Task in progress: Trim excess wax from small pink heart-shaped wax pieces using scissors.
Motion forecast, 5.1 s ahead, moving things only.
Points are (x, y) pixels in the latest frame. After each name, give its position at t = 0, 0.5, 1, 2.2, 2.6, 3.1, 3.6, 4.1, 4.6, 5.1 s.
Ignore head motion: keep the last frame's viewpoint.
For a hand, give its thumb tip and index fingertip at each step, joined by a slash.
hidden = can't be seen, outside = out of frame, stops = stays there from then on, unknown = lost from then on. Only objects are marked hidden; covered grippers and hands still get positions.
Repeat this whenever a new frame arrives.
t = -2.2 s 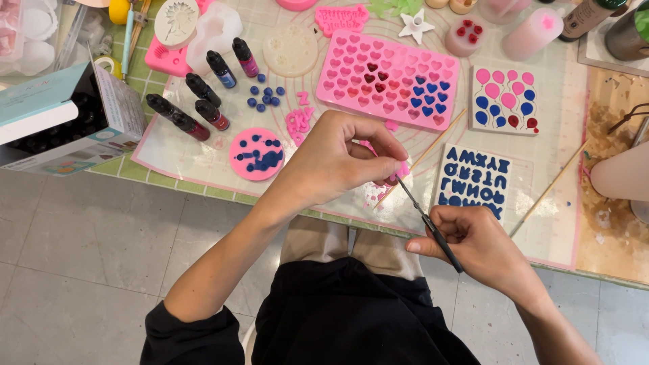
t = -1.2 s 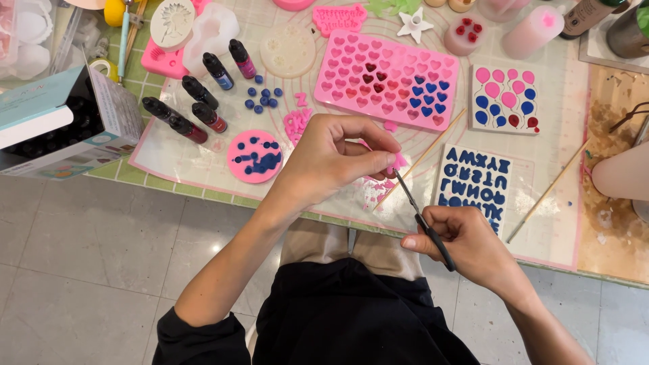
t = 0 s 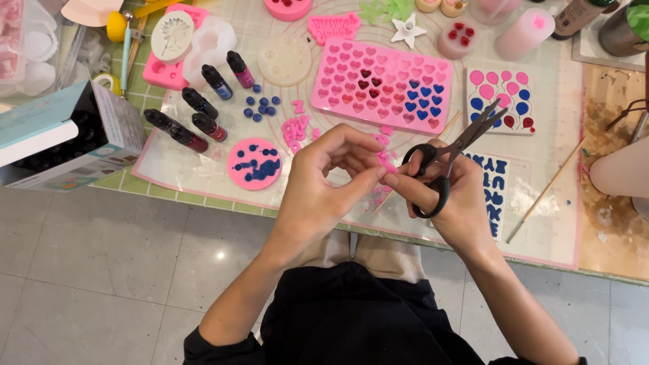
black-handled scissors: (448, 157) (422, 177) (385, 208) (409, 221) (411, 221) (417, 216) (414, 219) (420, 218) (418, 217) (415, 214)
small pink wax piece: (386, 169) (372, 154) (382, 154) (388, 168) (391, 171) (400, 162) (392, 153) (392, 163) stops
left hand: (382, 172)/(379, 149) (370, 161)/(362, 137) (372, 160)/(359, 144) (380, 167)/(375, 141) (383, 170)/(380, 148) (389, 172)/(388, 155) (381, 159)/(387, 153) (382, 160)/(388, 164) stops
right hand: (392, 180)/(414, 176) (390, 197)/(402, 199) (366, 230)/(370, 233) (396, 248)/(406, 250) (398, 247)/(408, 249) (397, 239)/(418, 250) (401, 244)/(419, 245) (404, 245)/(433, 246) (403, 240)/(433, 247) (402, 237)/(415, 245)

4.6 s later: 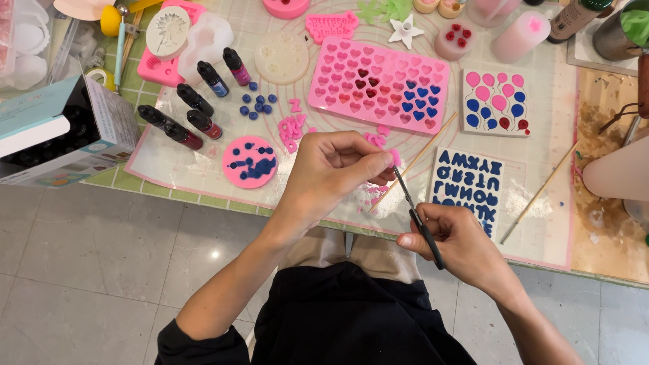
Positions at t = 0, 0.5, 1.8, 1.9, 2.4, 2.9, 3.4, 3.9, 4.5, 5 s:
black-handled scissors: (416, 215) (413, 212) (437, 164) (436, 159) (431, 158) (440, 160) (450, 163) (409, 194) (398, 213) (402, 213)
small pink wax piece: (393, 157) (394, 155) (386, 175) (385, 174) (388, 193) (391, 172) (392, 175) (376, 148) (385, 154) (390, 155)
left hand: (384, 158)/(389, 158) (385, 156)/(389, 159) (374, 174)/(378, 171) (374, 178)/(376, 176) (378, 194)/(377, 194) (384, 183)/(389, 175) (385, 170)/(385, 171) (365, 152)/(374, 149) (371, 156)/(379, 149) (376, 159)/(384, 152)
right hand: (400, 238)/(431, 245) (400, 235)/(413, 242) (399, 194)/(389, 187) (399, 187)/(387, 180) (399, 198)/(393, 194) (396, 187)/(394, 185) (398, 183)/(394, 180) (408, 211)/(393, 226) (385, 240)/(392, 249) (382, 238)/(404, 253)

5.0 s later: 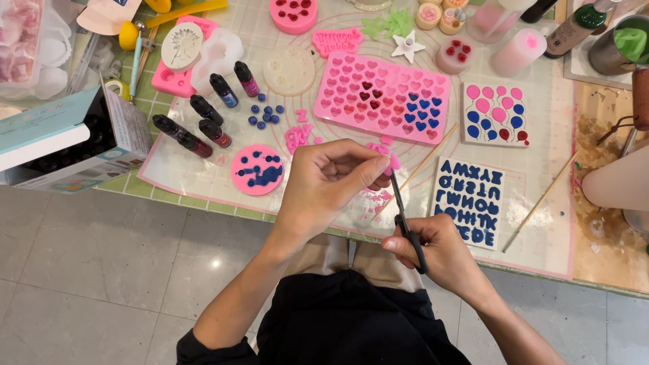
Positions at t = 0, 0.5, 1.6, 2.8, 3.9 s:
black-handled scissors: (404, 220) (404, 223) (417, 220) (422, 223) (405, 202)
small pink wax piece: (392, 161) (386, 156) (392, 167) (390, 173) (356, 158)
left hand: (379, 165)/(386, 159) (374, 160)/(381, 158) (384, 163)/(388, 166) (383, 165)/(384, 170) (348, 164)/(353, 161)
right hand: (385, 243)/(405, 258) (394, 248)/(408, 258) (404, 243)/(432, 261) (404, 246)/(442, 261) (388, 232)/(388, 241)

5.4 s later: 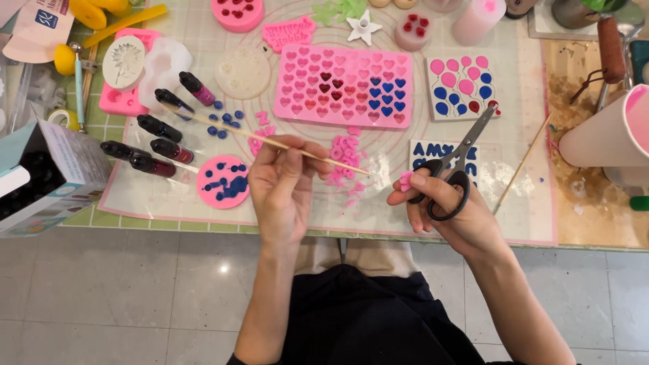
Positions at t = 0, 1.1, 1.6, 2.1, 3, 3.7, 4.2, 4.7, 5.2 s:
black-handled scissors: (455, 162) (445, 166) (455, 167) (455, 168) (459, 168) (457, 169) (460, 166) (472, 155) (470, 150)
small pink wax piece: (406, 181) (392, 188) (391, 177) (389, 179) (391, 177) (390, 178) (393, 177) (410, 160) (400, 160)
wooden skewer: (266, 140) (306, 158) (277, 176) (272, 186) (266, 201) (263, 225) (277, 184) (335, 153) (322, 165)
left hand: (298, 153)/(303, 140) (311, 159)/(321, 158) (301, 173)/(306, 173) (308, 179)/(310, 178) (310, 188)/(309, 186) (323, 197)/(315, 194) (322, 167)/(320, 167) (343, 147)/(350, 132) (340, 164)/(355, 157)
right hand: (419, 176)/(402, 188) (403, 186)/(387, 196) (401, 179)/(390, 183) (400, 180)/(388, 184) (402, 177)/(392, 181) (401, 178)/(392, 183) (404, 177)/(394, 182) (425, 161)/(413, 172) (414, 160)/(406, 164)

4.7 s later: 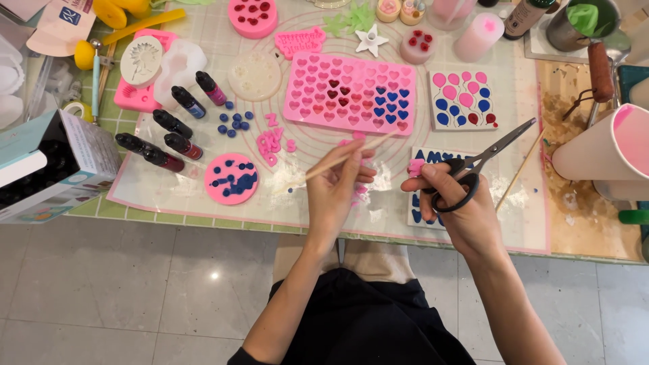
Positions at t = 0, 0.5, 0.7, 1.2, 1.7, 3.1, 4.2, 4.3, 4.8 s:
black-handled scissors: (475, 164) (473, 159) (470, 159) (443, 157) (389, 215) (393, 213) (403, 160) (403, 163) (401, 185)
small pink wax piece: (416, 167) (406, 167) (403, 170) (375, 163) (364, 157) (348, 149) (350, 166) (353, 168) (354, 196)
left hand: (353, 153)/(360, 140) (350, 168)/(365, 162) (344, 176)/(364, 170) (364, 162)/(373, 161) (354, 158)/(356, 156) (342, 151)/(348, 151) (342, 168)/(342, 166) (344, 171)/(343, 168) (336, 189)/(332, 187)
right hand: (431, 168)/(418, 179) (420, 167)/(412, 172) (416, 169)/(411, 171) (409, 174)/(401, 191) (376, 237)/(389, 248) (373, 228)/(395, 250) (359, 181)/(355, 172) (359, 183)/(355, 174) (363, 208)/(365, 208)

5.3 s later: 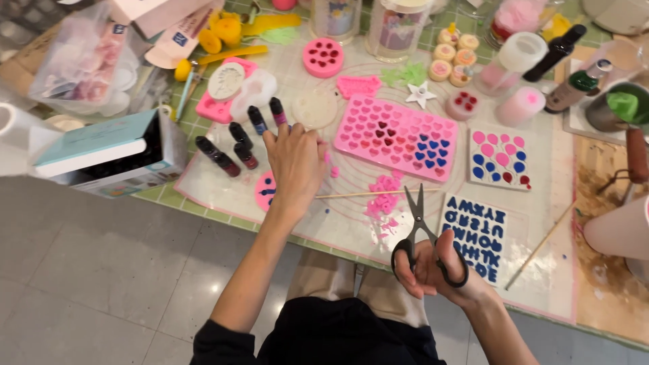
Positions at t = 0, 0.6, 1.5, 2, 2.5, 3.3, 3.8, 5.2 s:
black-handled scissors: (421, 231) (423, 264) (446, 255) (434, 236) (437, 240) (437, 214) (464, 218) (447, 281)
small pink wax piece: (396, 174) (396, 174) (396, 174) (396, 174) (404, 195) (417, 234) (414, 215) (403, 231)
left hand: (328, 151)/(323, 148) (385, 206)/(385, 208) (382, 210)/(376, 203) (361, 189)/(351, 195) (398, 176)/(385, 173) (411, 242)/(407, 231) (404, 222)/(408, 214) (408, 226)/(404, 230)
right hand: (454, 237)/(423, 283) (453, 283)/(427, 316) (424, 298)/(417, 258) (424, 260)/(407, 256) (423, 263)/(409, 258) (423, 230)/(407, 242) (413, 226)/(409, 221) (439, 314)/(462, 310)

